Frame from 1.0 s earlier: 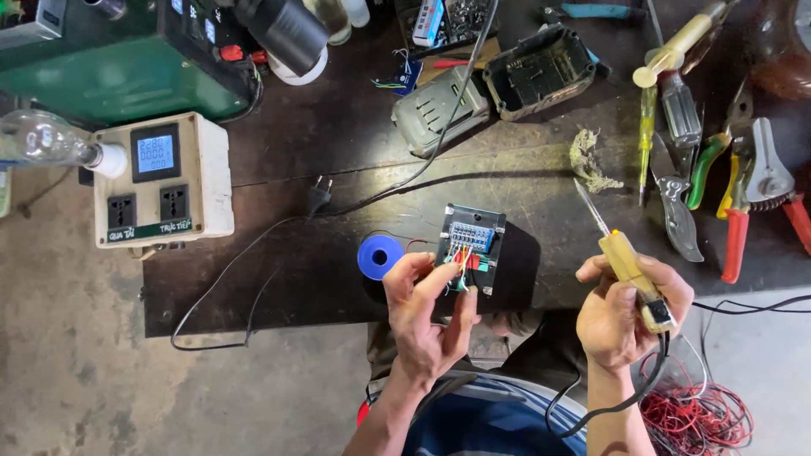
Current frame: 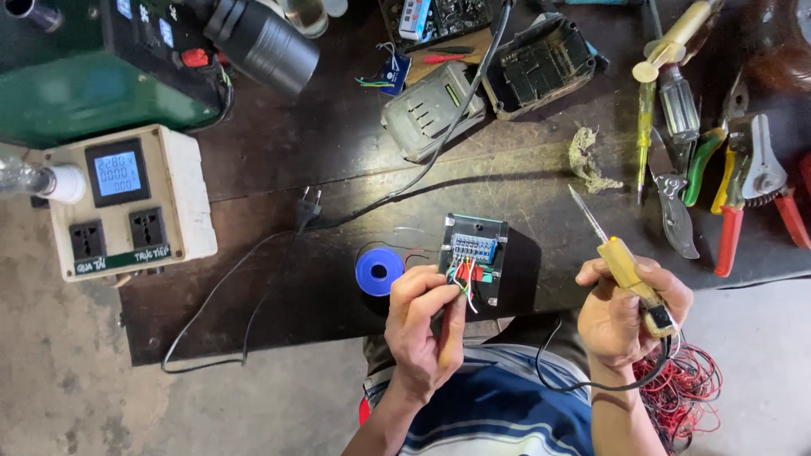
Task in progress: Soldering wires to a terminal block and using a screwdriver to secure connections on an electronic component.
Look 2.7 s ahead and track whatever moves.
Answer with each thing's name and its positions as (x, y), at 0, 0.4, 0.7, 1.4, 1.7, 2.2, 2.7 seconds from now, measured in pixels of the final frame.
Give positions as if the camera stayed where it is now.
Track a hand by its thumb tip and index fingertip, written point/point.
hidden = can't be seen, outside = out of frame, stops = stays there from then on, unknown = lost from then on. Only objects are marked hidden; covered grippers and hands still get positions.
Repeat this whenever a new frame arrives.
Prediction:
yellow-handled soldering iron: (623, 269) (629, 276) (630, 276) (627, 275) (624, 275) (601, 269) outside
blue solder wire spool: (379, 271) (379, 271) (379, 271) (379, 271) (379, 271) (347, 275) (502, 381)
left hand: (460, 298)/(455, 291) (471, 313)/(453, 291) (451, 319)/(442, 298) (466, 320)/(463, 316) (443, 345)/(424, 333) (383, 274)/(345, 257) (567, 409)/(555, 379)
right hand: (627, 297)/(646, 273) (632, 306)/(648, 282) (632, 307)/(646, 282) (628, 307)/(645, 281) (620, 302)/(640, 289) (566, 295)/(573, 287) outside

